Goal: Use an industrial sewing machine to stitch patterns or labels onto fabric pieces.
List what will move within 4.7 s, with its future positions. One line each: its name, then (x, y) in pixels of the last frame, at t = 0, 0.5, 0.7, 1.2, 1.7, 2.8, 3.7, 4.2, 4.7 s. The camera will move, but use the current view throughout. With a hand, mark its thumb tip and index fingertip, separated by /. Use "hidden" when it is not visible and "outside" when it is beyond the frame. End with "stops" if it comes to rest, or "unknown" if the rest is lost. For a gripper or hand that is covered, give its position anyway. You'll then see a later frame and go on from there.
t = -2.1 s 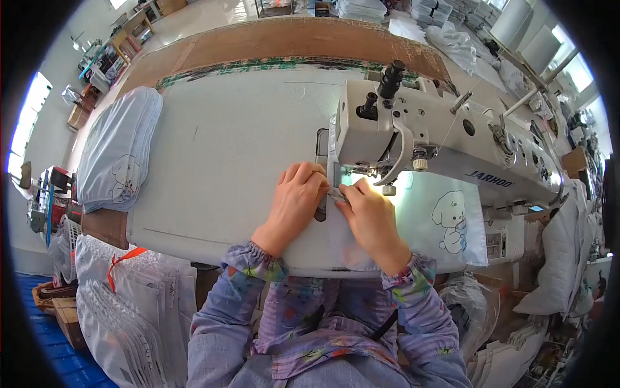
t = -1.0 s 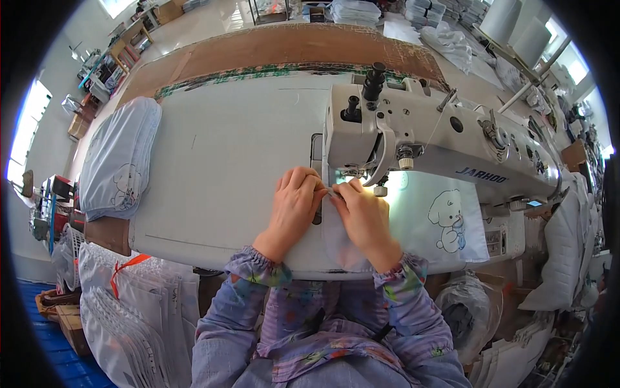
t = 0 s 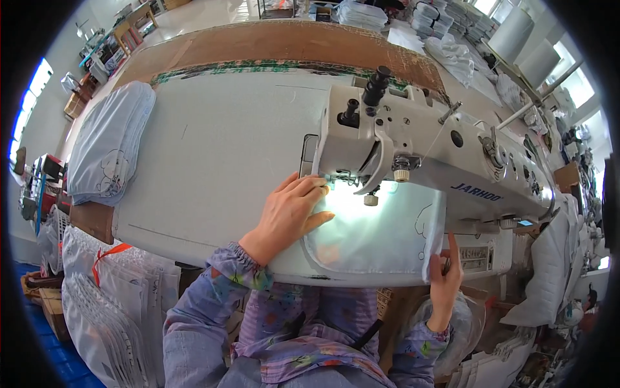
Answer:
pale blue puppy-print fabric panel: (380, 213) (382, 211) (334, 162) (310, 118) (311, 111) (41, 197) (94, 329) stops
pale blue puppy-print fabric panel: (107, 142) (107, 142) (107, 142) (107, 142) (107, 142) (107, 142) (107, 142) (104, 146) (119, 143)
small dark thread snips: (446, 265) hidden hidden hidden hidden (400, 196) (407, 196) hidden hidden
left hand: (330, 215)/(325, 191) (334, 209)/(324, 186) (324, 204)/(318, 190) (305, 194)/(316, 191) (307, 178)/(317, 177) (40, 272)/(35, 270) (96, 371)/(92, 381) (97, 182)/(95, 165) (90, 151)/(84, 135)
right hand: (434, 254)/(450, 234) (423, 252)/(444, 225) (414, 181)/(418, 169) (375, 200)/(380, 194) (371, 196)/(378, 189) (385, 188)/(382, 181) (399, 189)/(396, 180) (439, 268)/(438, 266) (433, 334)/(437, 335)

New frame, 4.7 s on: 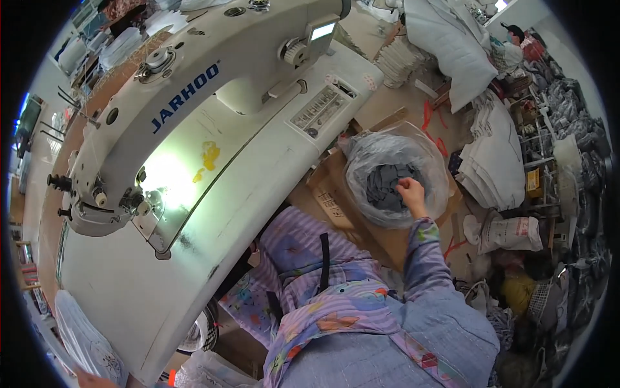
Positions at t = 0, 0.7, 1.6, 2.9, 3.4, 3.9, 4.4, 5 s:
pale blue puppy-print fabric panel: (85, 339) (140, 298) (143, 302) (137, 304) (136, 297) (130, 278) (127, 278) (118, 270)
small gray fabric patch: hidden hidden hidden (169, 242) (165, 232) (166, 216) (159, 212) (152, 208)
small dark thread snips: hidden hidden hidden (228, 257) (211, 245) (207, 229) (209, 232) (199, 226)
left hand: (85, 365)/(74, 362) (157, 251)/(144, 236) (181, 241)/(160, 226) (174, 253)/(167, 243) (168, 243)/(161, 231) (167, 227)/(161, 214) (164, 227)/(161, 218) (156, 225)/(155, 216)
right hand: (398, 184)/(402, 180) (385, 179)/(395, 175) (418, 153)/(421, 154) (234, 264)/(228, 253) (204, 252)/(189, 238) (201, 237)/(188, 222) (204, 241)/(190, 223) (194, 237)/(182, 219)

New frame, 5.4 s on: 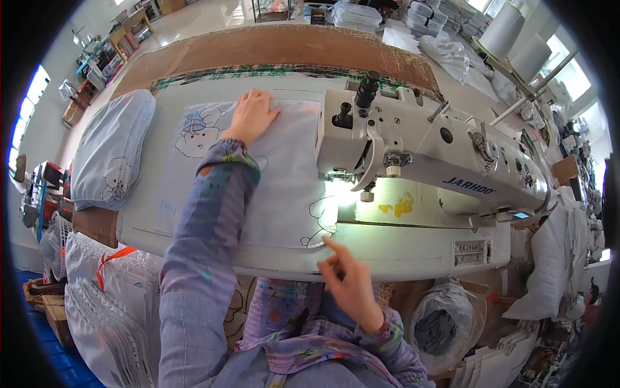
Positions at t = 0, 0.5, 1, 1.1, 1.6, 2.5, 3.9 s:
pale blue puppy-print fabric panel: (254, 170) (317, 256) (315, 250) (317, 248) (318, 243) (373, 217) (354, 182)
small dark thread snips: (338, 271) (398, 300) (387, 323) (390, 319) (383, 323) (434, 250) hidden
left hand: (279, 110)/(277, 102) (246, 230)/(241, 218) (332, 208)/(330, 184) (333, 206)/(330, 183) (334, 201)/(329, 180) (335, 221)/(335, 196) (330, 197)/(326, 184)
right hand: (321, 267)/(327, 237) (370, 308)/(370, 291) (367, 328)/(366, 312) (369, 324)/(368, 309) (367, 327)/(362, 318) (418, 245)/(442, 216) (406, 197)/(406, 184)

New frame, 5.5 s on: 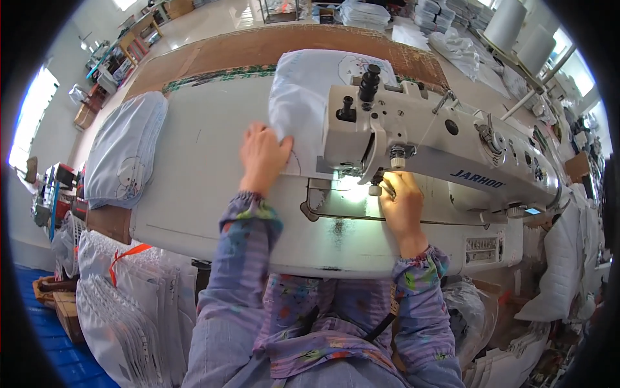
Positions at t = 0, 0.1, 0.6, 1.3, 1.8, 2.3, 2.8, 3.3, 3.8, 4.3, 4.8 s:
pale blue puppy-print fabric panel: (318, 112) (302, 106) (43, 246) (107, 328) stops
pale blue puppy-print fabric panel: (124, 148) (124, 148) (124, 148) (124, 148) (132, 151) (141, 165) (245, 203) (242, 208) (240, 207) (241, 214) (241, 213)
small gray fabric patch: (325, 166) (311, 161) (76, 302) hidden hidden hidden hidden hidden hidden hidden hidden
small gray fabric patch: hidden hidden hidden hidden hidden hidden hidden (461, 312) (321, 208) stops
small dark thread snips: (388, 189) (377, 181) (395, 185) (404, 210) hidden hidden hidden hidden (335, 222) (336, 281) (335, 281)
left hand: (283, 139)/(265, 137) (276, 130)/(266, 128) (58, 325)/(56, 319) (88, 337)/(78, 341) (126, 170)/(120, 158) (105, 169)/(106, 157) (307, 251)/(311, 234) (308, 217)/(315, 193) (308, 216)/(312, 198) (314, 225)/(321, 206) (313, 224)/(319, 206)
right hand: (383, 186)/(384, 177) (374, 179)/(375, 169) (388, 180)/(385, 174) (396, 205)/(394, 198) (501, 339)/(500, 335) (443, 321)/(456, 316) (449, 324)/(459, 320) (450, 308)/(455, 302) (341, 225)/(323, 208) (328, 278)/(325, 257) (322, 277)/(322, 260)

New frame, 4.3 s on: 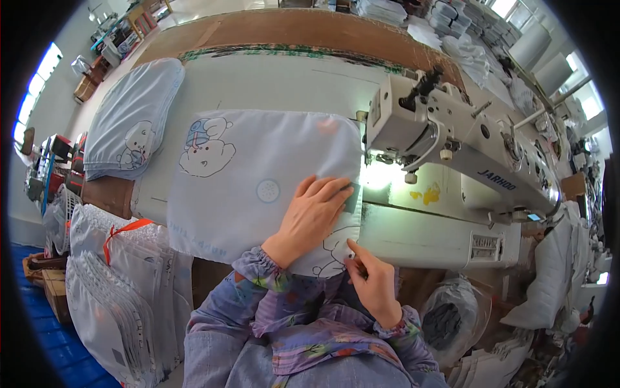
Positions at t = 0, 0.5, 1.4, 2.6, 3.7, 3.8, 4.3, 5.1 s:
pale blue puppy-print fabric panel: (265, 190) (269, 189) (283, 169) (291, 144) (341, 233) (341, 231) (343, 227) (412, 204)
small gray fabric patch: (352, 198) (351, 197) (363, 179) hidden hidden hidden hidden (363, 168)
small dark thread snips: (358, 266) (356, 266) (367, 240) (371, 214) (405, 301) (407, 298) (398, 311) (390, 244)
left hand: (342, 208)/(351, 190) (341, 207)/(349, 190) (354, 186)/(361, 170) (347, 158)/(353, 156) (357, 192)/(359, 168) (358, 188)/(359, 166) (360, 182)/(358, 161) (364, 205)/(365, 182)
right hand: (349, 262)/(349, 241) (344, 261)/(345, 244) (354, 233)/(357, 214) (361, 214)/(364, 194) (382, 302)/(386, 283) (385, 299)/(389, 280) (378, 315)/(374, 300) (426, 164)/(429, 164)

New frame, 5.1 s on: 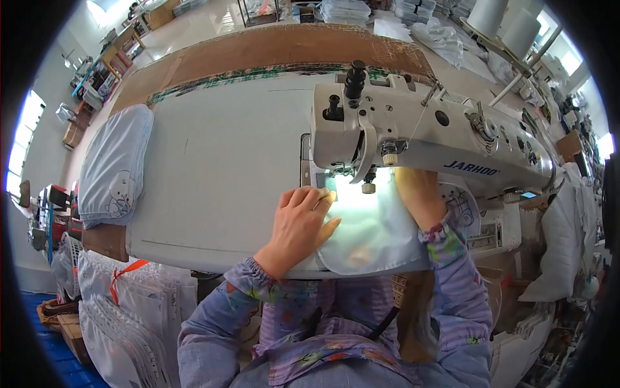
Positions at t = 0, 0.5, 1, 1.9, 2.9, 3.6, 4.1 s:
pale blue puppy-print fabric panel: (387, 209) (387, 204) (386, 202) (387, 184) (304, 117) (306, 112) (62, 212)
small gray fabric patch: (327, 182) (323, 185) (322, 182) hidden (313, 170) (318, 165) (102, 261)
small dark thread snips: (369, 255) (348, 205) (385, 229) (414, 238) hidden (401, 177) (413, 176)
left hand: (336, 219)/(332, 196) (308, 205)/(305, 191) (286, 184)/(284, 174) (315, 148)/(305, 142) (279, 171)/(268, 168) (259, 133)/(246, 121) (70, 283)/(55, 262)
right hand: (398, 163)/(402, 162) (348, 212)/(352, 197) (372, 230)/(379, 216) (394, 237)/(412, 208) (378, 177)/(393, 178) (389, 175)/(399, 172) (405, 169)/(404, 162)

